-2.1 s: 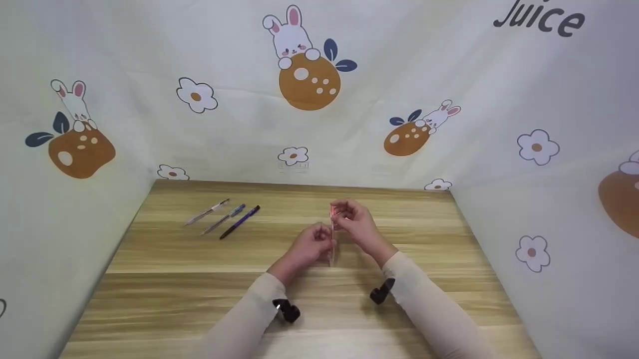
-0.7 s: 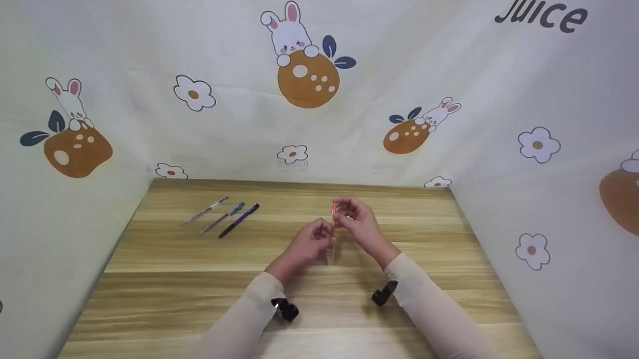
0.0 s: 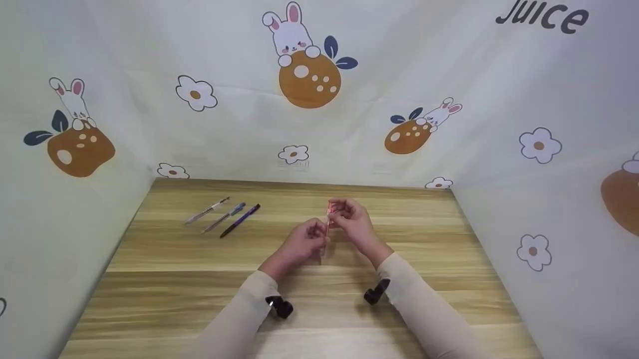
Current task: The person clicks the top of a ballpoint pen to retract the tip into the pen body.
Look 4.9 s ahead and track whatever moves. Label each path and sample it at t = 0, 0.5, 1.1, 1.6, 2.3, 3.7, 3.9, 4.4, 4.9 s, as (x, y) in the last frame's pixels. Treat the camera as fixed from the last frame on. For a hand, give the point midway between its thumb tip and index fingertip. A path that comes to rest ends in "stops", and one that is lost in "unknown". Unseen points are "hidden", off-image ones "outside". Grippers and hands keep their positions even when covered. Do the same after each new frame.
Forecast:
orange translucent pen: (326, 231) (314, 231) (309, 231) (303, 231) (293, 229) (270, 225) (264, 225) (256, 221) (256, 223)
left hand: (323, 241) (311, 238) (306, 237) (300, 237) (290, 236) (267, 229) (261, 228) (253, 225) (253, 226)
right hand: (324, 211) (315, 209) (310, 209) (306, 210) (297, 210) (297, 210) (302, 212) (308, 222) (315, 227)

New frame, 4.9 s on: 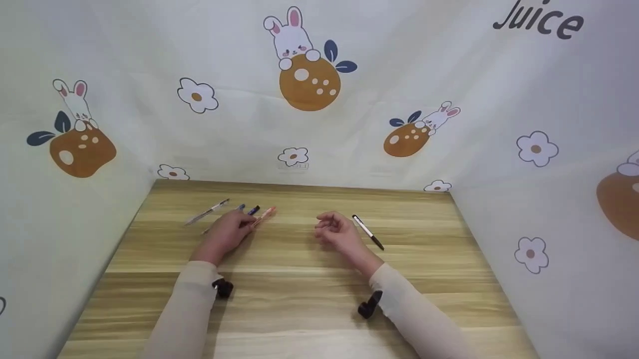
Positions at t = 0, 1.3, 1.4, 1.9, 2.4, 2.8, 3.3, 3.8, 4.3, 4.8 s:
left hand: (252, 228) (250, 231) (250, 230) (263, 228) (293, 235) (317, 243) (334, 247) (332, 247) stops
right hand: (314, 228) (317, 232) (318, 233) (333, 231) (348, 233) (361, 235) (369, 236) (369, 236) stops

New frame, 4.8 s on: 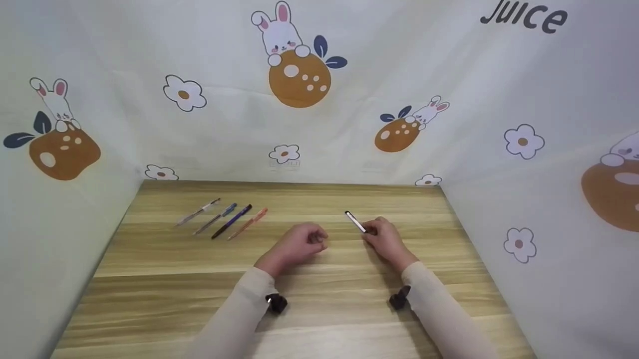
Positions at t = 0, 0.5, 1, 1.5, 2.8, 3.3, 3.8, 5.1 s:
white and black pen: (361, 228) (360, 228) (359, 231) (350, 230) (336, 235) (333, 235) (326, 238) (321, 236)
left hand: (322, 245) (320, 247) (319, 243) (313, 231) (316, 228) (316, 227) (315, 224) (318, 221)
right hand: (358, 234) (358, 235) (357, 236) (348, 235) (337, 241) (333, 243) (324, 249) (317, 247)

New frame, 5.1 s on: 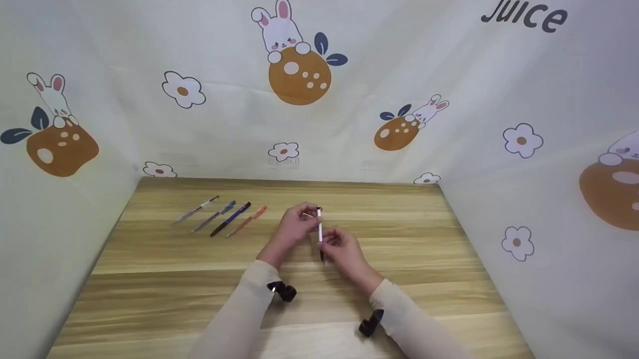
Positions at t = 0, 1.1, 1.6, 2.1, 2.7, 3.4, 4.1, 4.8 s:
white and black pen: (321, 234) (320, 231) (320, 231) (321, 231) (320, 229) (319, 229) (317, 229) (310, 224)
left hand: (317, 219) (318, 212) (319, 213) (319, 213) (318, 211) (317, 212) (306, 212) (276, 208)

